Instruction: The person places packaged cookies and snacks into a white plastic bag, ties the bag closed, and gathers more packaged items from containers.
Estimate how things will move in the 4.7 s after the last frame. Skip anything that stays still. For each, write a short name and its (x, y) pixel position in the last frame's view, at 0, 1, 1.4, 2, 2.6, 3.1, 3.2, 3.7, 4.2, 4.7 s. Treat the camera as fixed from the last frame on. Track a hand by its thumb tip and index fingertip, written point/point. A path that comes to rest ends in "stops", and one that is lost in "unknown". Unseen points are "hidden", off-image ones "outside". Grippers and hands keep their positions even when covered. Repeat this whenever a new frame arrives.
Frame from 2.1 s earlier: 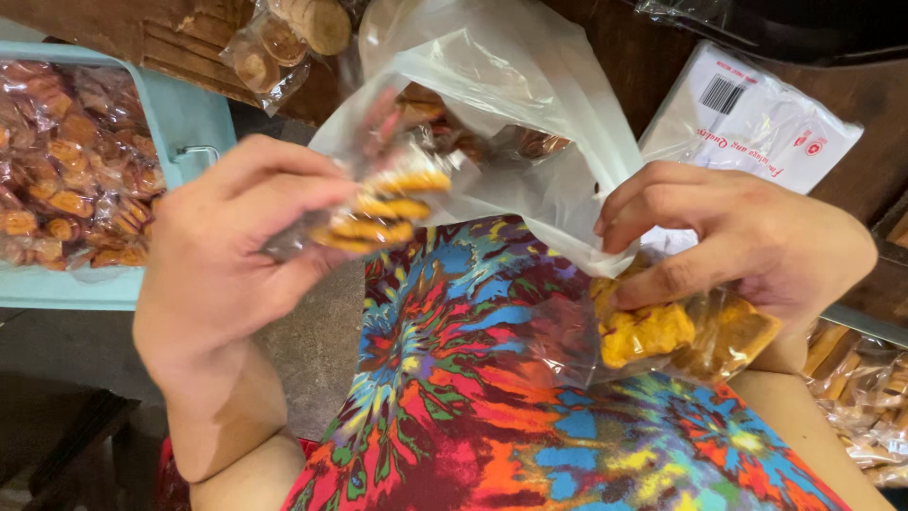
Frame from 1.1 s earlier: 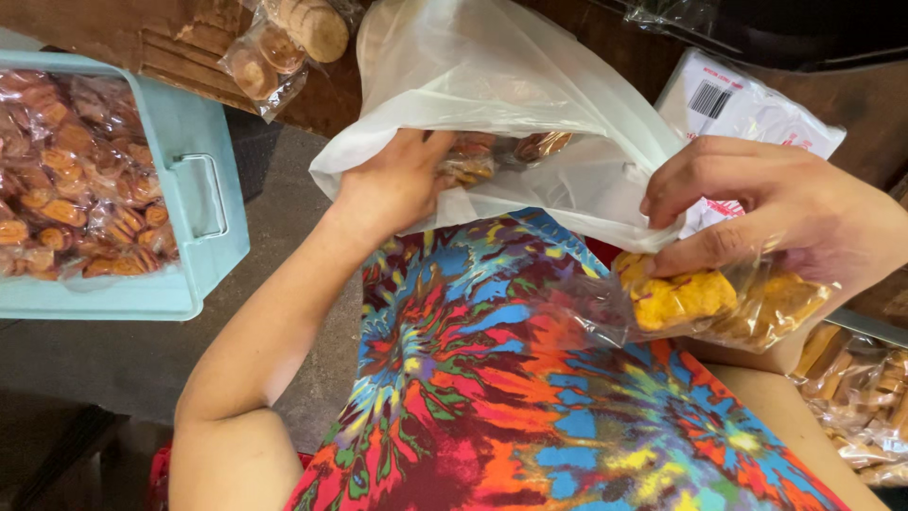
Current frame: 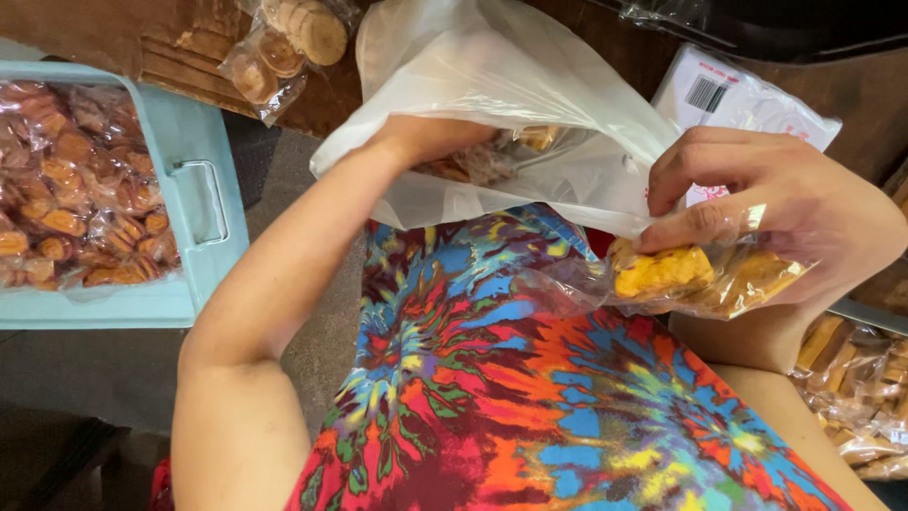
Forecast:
white plastic bag: (497, 114) (500, 121) (540, 119) (522, 116) (484, 100) (476, 97) (479, 104) (475, 83) (491, 77) (499, 19)
packs of yellow square biscuits: (695, 277) (677, 278) (636, 308) (619, 328) (604, 285) (669, 198) (665, 191) (470, 126) (432, 86) (432, 86)
packs of pale round cookies: (284, 48) (284, 48) (332, 18) outside (487, 95) (461, 118) stops
left hand: (505, 103)/(500, 73) (284, 109)/(311, 17) (328, 64)/outside (286, 16)/outside (468, 137)/(479, 36) (343, 79)/(328, 58) (356, 108)/(349, 108) (368, 104)/(367, 103) (364, 104)/(372, 81) (352, 66)/(357, 46)
right hand: (707, 304)/(649, 243) (664, 304)/(635, 249) (613, 338)/(617, 274) (608, 361)/(598, 301) (590, 332)/(572, 270) (678, 199)/(681, 162) (672, 180)/(675, 143) (459, 152)/(471, 105) unknown

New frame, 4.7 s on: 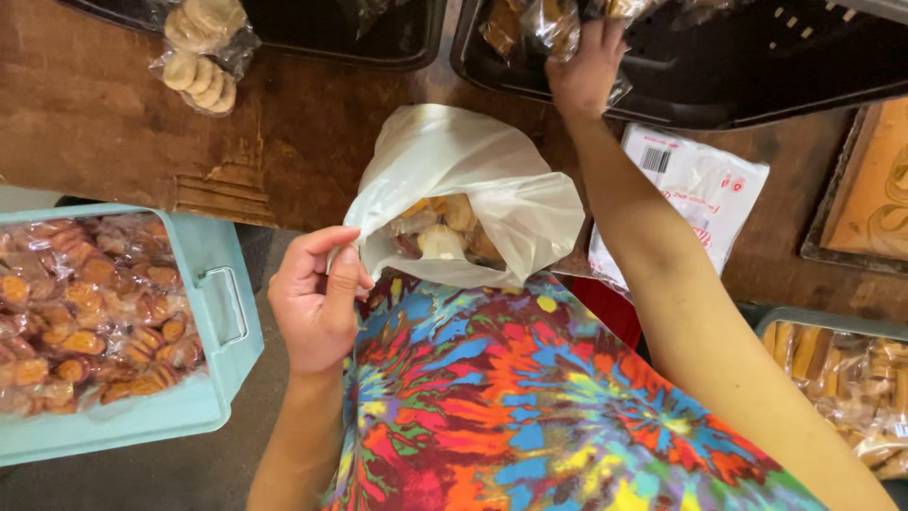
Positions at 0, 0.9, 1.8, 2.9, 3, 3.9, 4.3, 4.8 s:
white plastic bag: (461, 196) (451, 209) (460, 240) (424, 326) (426, 328) (435, 242) (444, 231) (445, 232)
bunch of golden snack packs: (567, 21) (673, 128) (415, 259) hidden hidden hidden hidden hidden
left hand: (353, 252)/(355, 236) (366, 259)/(357, 165) (351, 312)/(357, 195) (463, 363)/(559, 252) (461, 371)/(558, 269) (504, 331)/(521, 281) (453, 200)/(448, 241) (443, 238)/(438, 218)
right hand: (559, 57)/(586, 17) (688, 128)/(677, 92) (542, 301)/(537, 231) (553, 378)/(552, 354) (543, 396)/(543, 389) (510, 272)/(518, 196) (461, 275)/(441, 246) (514, 277)/(527, 279)

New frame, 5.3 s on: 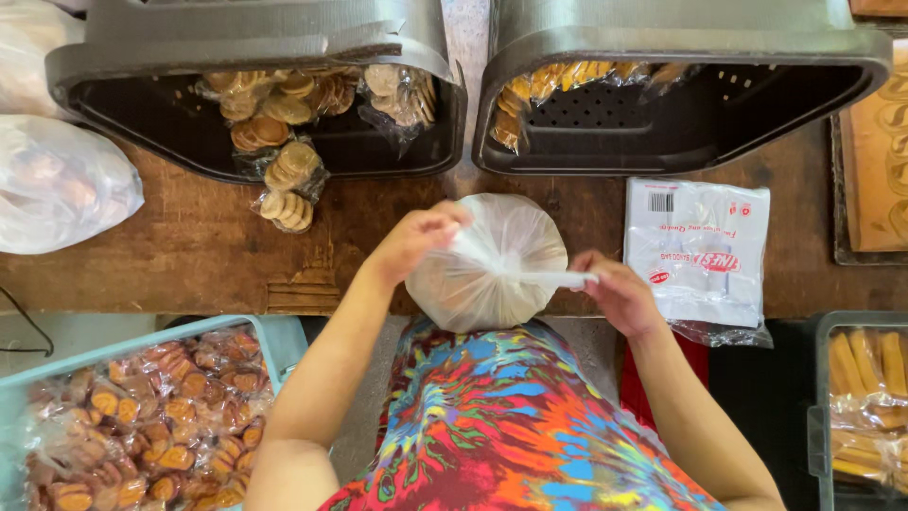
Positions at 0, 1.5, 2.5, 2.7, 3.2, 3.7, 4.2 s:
white plastic bag: (487, 263) (481, 258) (369, 283) (246, 340) (68, 291) (42, 263) (22, 246)
left hand: (459, 235)/(468, 239) (507, 303)/(503, 297) (385, 308)/(389, 302) (252, 334)/(240, 337) (14, 298)/(51, 299) (115, 296)/(36, 339) (33, 255)/outside
right hand: (601, 277)/(588, 289) (524, 285)/(517, 271) (444, 323)/(439, 298) (447, 288)/(443, 265) (444, 313)/(441, 296) (442, 320)/(442, 307) (441, 327)/(441, 313)

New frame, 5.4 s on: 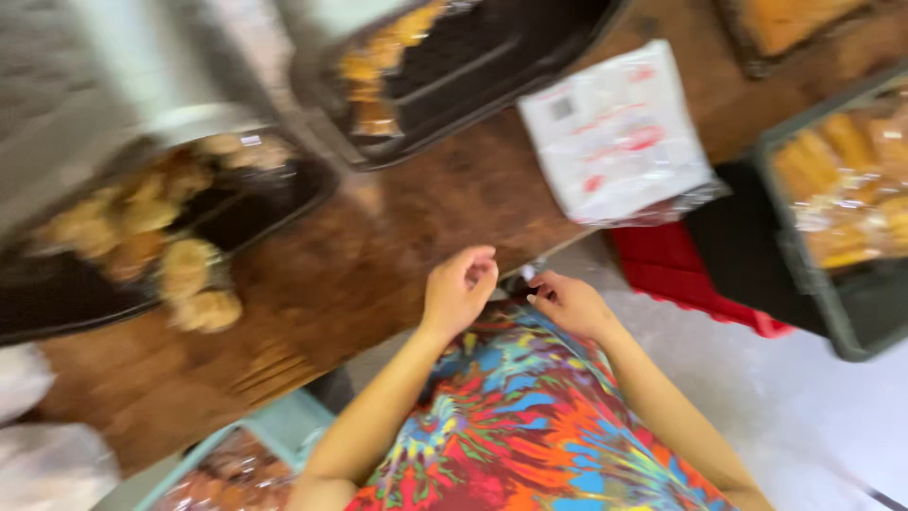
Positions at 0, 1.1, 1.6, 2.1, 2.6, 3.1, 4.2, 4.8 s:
white plastic bag: hidden (633, 185) (634, 189) outside (878, 406) (803, 416) (638, 282) (656, 259)
left hand: (495, 267)/(493, 250) (637, 162)/(629, 158) (634, 185)/(654, 151) (639, 188)/(649, 143) (684, 220)/(718, 187) (719, 310)/(708, 312) (656, 294)/(646, 280) (643, 263)/(666, 225)
right hand: (533, 298)/(535, 283) (648, 177)/(644, 183) (649, 172)/(649, 182) outside outside (878, 467)/(884, 457) (673, 290)/(659, 274) (705, 303)/(700, 304)

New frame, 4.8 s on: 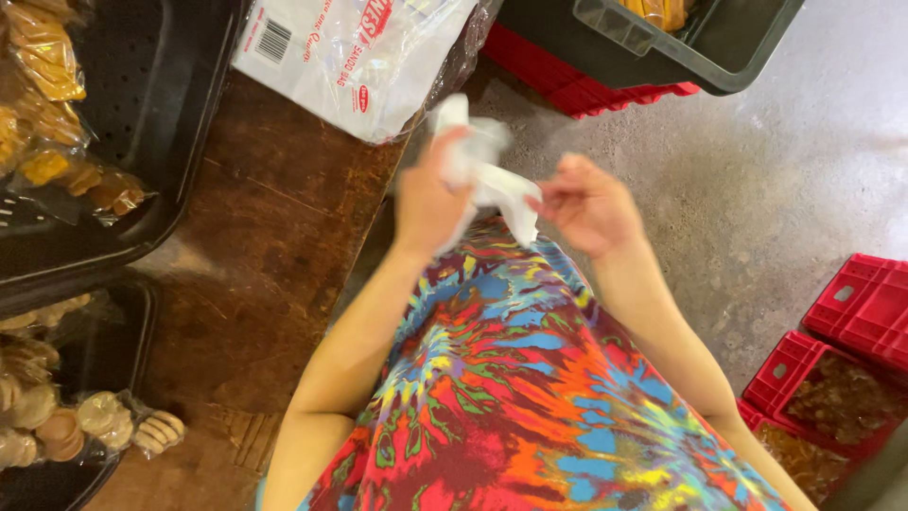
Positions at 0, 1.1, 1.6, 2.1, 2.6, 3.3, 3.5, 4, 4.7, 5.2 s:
white plastic bag: (475, 170) (512, 84) outside outside outside outside outside outside outside outside
left hand: (467, 183)/(457, 130) (493, 151)/(454, 102) (457, 48)/(444, 50) (500, 75)/(518, 38) (457, 48)/(475, 17) (429, 1)/outside outside outside outside outside
right hand: (568, 171)/(564, 175) (580, 107)/(584, 72) outside outside outside outside outside outside outside outside

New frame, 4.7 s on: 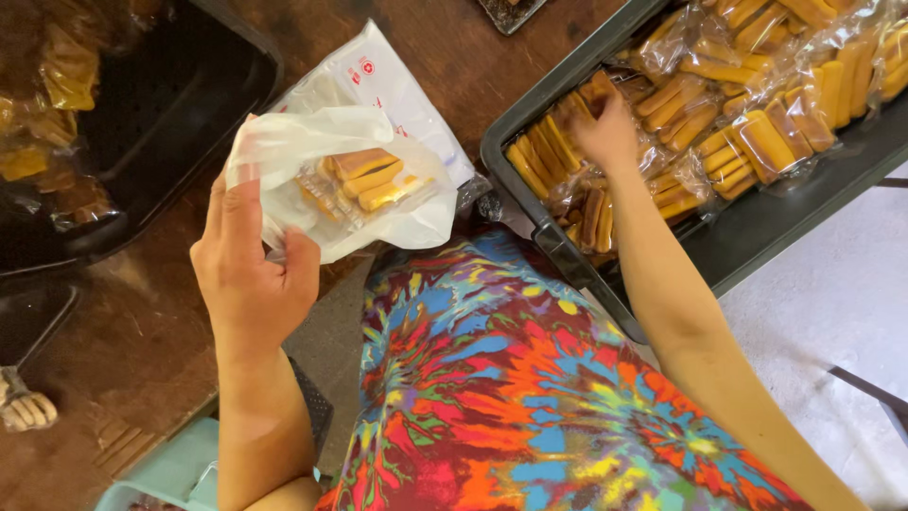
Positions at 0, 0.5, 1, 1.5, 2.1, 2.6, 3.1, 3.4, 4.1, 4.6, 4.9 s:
white plastic bag: (355, 182) (356, 172) (373, 181) (310, 182) (326, 186) (333, 200) (330, 222) (313, 205) (245, 246) (163, 386) outside
pack of golden stick biscuits: (546, 153) (603, 127) (484, 155) (305, 197) (305, 197) (305, 197) (305, 197) hidden hidden hidden hidden
pack of golden stick biscuits: hidden hidden (571, 151) (571, 151) (557, 155) (578, 161) (598, 204) (349, 209) stops
left hand: (289, 223)/(256, 148) (307, 229)/(270, 130) (359, 282)/(394, 202) (236, 235)/(160, 173) (237, 229)/(236, 192) (281, 243)/(262, 169) (308, 265)/(279, 177) (264, 254)/(230, 194) (114, 337)/(87, 341) outside outside
right hand: (579, 99)/(587, 104) (615, 158)/(617, 113) (426, 194)/(388, 202) (598, 93)/(632, 100) (550, 157)/(570, 130) (572, 162)/(592, 123) (609, 232)/(616, 181) (407, 245)/(388, 147) (400, 117)/(393, 115) (387, 178)/(336, 147) (262, 253)/(208, 273)

